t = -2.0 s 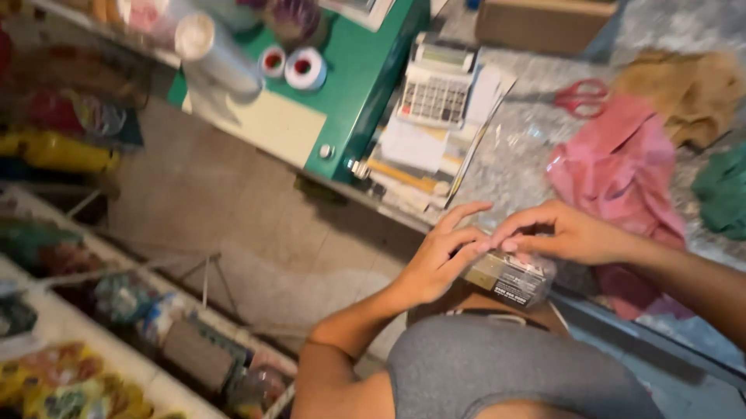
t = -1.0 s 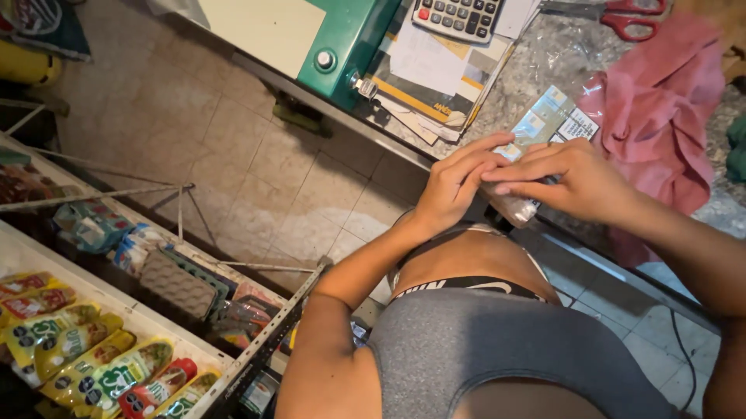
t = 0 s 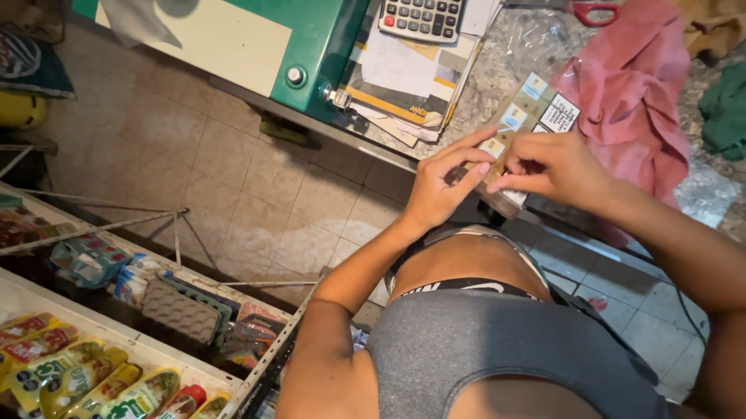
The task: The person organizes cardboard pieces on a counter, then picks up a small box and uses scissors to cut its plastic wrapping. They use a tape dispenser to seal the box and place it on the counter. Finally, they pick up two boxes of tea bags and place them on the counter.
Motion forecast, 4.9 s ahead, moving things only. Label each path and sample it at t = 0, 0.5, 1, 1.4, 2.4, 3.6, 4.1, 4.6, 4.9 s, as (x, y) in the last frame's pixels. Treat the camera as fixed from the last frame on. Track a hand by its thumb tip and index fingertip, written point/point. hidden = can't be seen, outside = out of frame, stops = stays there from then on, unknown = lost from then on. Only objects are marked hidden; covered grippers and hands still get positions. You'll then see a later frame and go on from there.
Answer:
plastic-wrapped gold cigarette carton: (525, 140) (543, 152) (535, 171) (533, 177) (554, 108) (389, 103) (415, 49) (479, 64) (486, 92)
clear plastic wrapper scrap: (536, 44) (536, 44) (536, 44) (536, 44) (536, 44) (666, 63) (620, 154) (604, 182) hidden
left hand: (487, 165)/(494, 159) (493, 168)/(508, 164) (501, 177)/(510, 151) (513, 223)/(521, 172) (534, 141)/(539, 77) (410, 49)/(361, 4) outside (539, 4)/outside (543, 41)/outside
right hand: (493, 192)/(520, 176) (518, 215)/(510, 197) (511, 231)/(516, 200) (520, 224)/(544, 185) (545, 145)/(571, 90) (655, 92)/(660, 106) (628, 158)/(614, 161) (611, 188)/(593, 165) (567, 204)/(579, 206)

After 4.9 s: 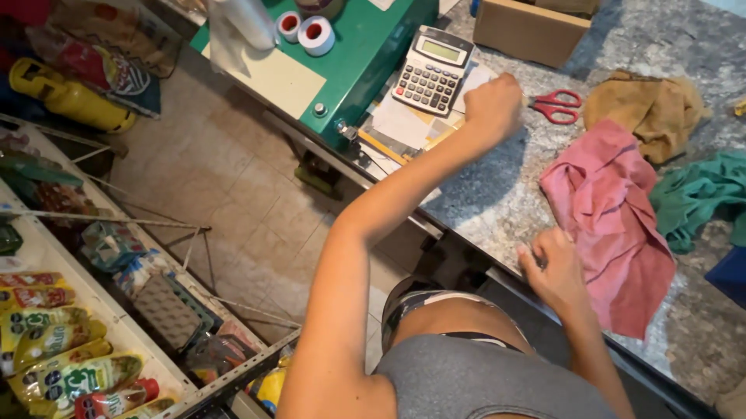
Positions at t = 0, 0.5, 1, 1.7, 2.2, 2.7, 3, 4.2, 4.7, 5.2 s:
plastic-wrapped gold cigarette carton: (466, 145) (334, 34) (391, 28) hidden hidden hidden hidden hidden hidden hidden
left hand: (518, 120)/(505, 87) outside (496, 60)/outside outside outside outside outside unknown
right hand: (524, 251)/(536, 257) (552, 236)/(550, 266) (611, 335)/(577, 321) outside outside outside outside unknown

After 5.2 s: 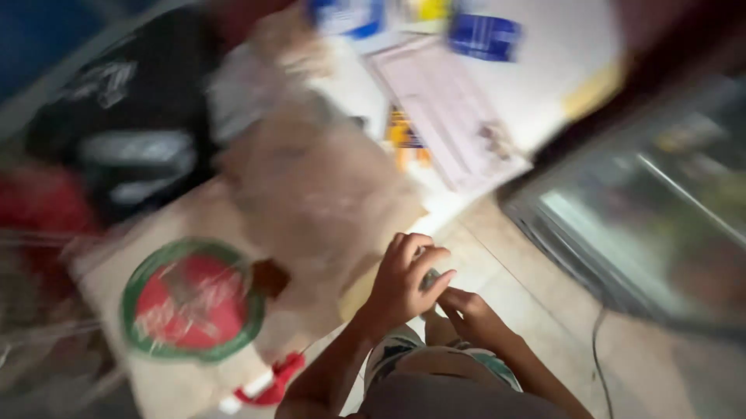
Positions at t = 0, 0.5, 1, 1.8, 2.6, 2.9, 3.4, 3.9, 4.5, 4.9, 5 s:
left hand: (454, 269)/(444, 253) outside outside outside outside outside outside outside outside outside outside
right hand: (445, 308)/(427, 303) outside outside outside outside outside outside unknown

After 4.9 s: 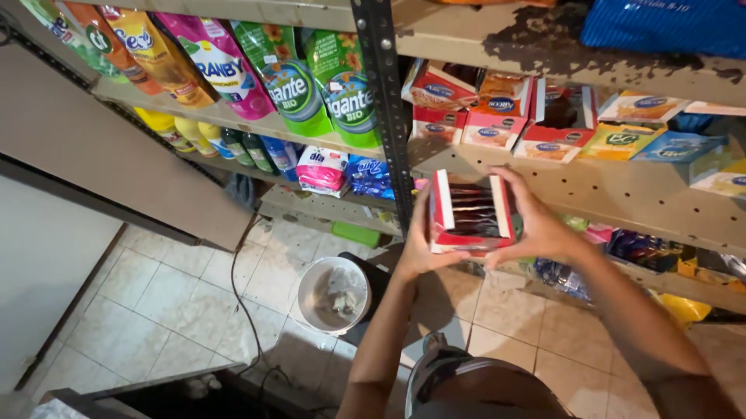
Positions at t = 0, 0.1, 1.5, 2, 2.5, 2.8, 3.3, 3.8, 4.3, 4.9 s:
red Arcor box full of sachets: (471, 212) (457, 210) (387, 408) outside outside outside outside outside stops
nearly empty red Arcor box: (443, 84) (443, 84) (456, 348) outside outside outside stops
left hand: (469, 255)/(430, 179) (459, 254)/(419, 184) outside outside outside outside outside unknown
right hand: (497, 271)/(498, 169) (501, 251)/(497, 150) (492, 346)/(416, 301) outside outside outside outside outside outside outside

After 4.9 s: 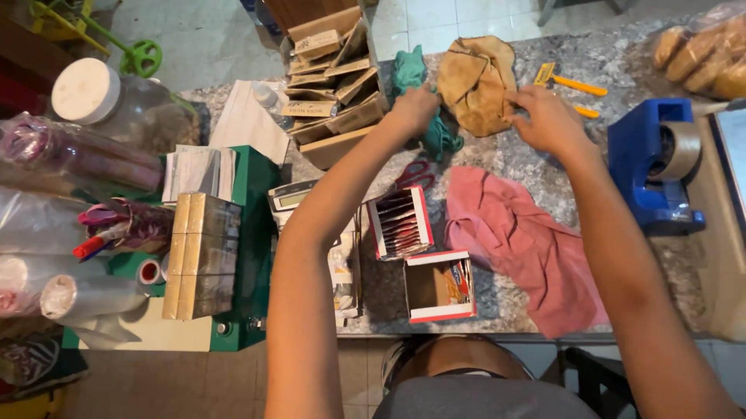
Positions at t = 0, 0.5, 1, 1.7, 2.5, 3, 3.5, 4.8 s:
red Arcor box full of sachets: (399, 222) (399, 222) (399, 222) (409, 237) (383, 245) (380, 242) (380, 242) (372, 238)
nearly empty red Arcor box: (439, 286) (439, 286) (439, 286) (474, 285) (480, 228) stops
green cloth: (422, 102) (414, 94) (423, 110) (422, 120) stops
tan cloth: (478, 84) (475, 115) stops
pink cloth: (521, 247) (526, 237) (478, 79) (476, 85) stops
red-handled scissors: (410, 178) (410, 178) (410, 178) (410, 178) (423, 185) (373, 114) (17, 184) (63, 249)
left hand: (431, 107)/(436, 104) (440, 157)/(462, 117) (392, 174)/(425, 138) (384, 274)/(421, 196) (366, 296)/(352, 231) (309, 261)/(263, 227) (256, 390)/(234, 375) (376, 267)/(340, 217)
right hand: (510, 118)/(506, 98) (539, 208)/(517, 202) (464, 152)/(450, 124) (483, 339)/(495, 250) (436, 194)/(431, 176) (382, 92)/(377, 85) (5, 169)/(21, 137) (474, 279)/(422, 186)

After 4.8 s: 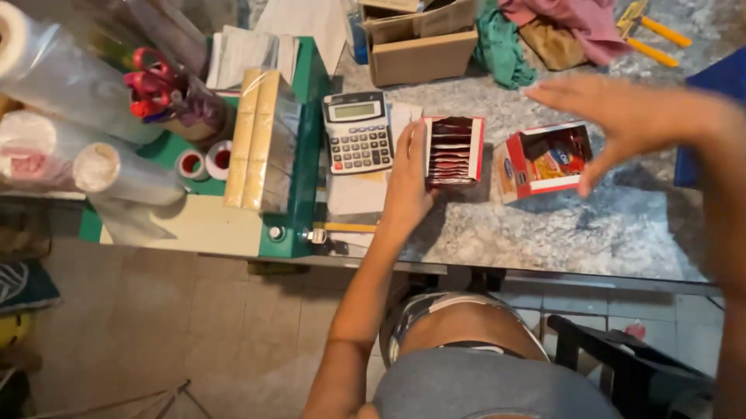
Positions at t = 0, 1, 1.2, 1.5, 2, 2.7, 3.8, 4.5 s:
red Arcor box full of sachets: (452, 151) (458, 121) (470, 117) hidden hidden hidden hidden hidden
nearly empty red Arcor box: (543, 161) (513, 136) (524, 127) (524, 127) hidden hidden hidden hidden
left hand: (441, 188)/(421, 125) (476, 179)/(469, 115) (589, 232)/(600, 218) (691, 356)/(709, 362) outside outside outside outside
right hand: (569, 196)/(525, 95) (504, 172)/(560, 118) (576, 194)/(559, 183) (602, 346)/(614, 350) outside outside outside outside

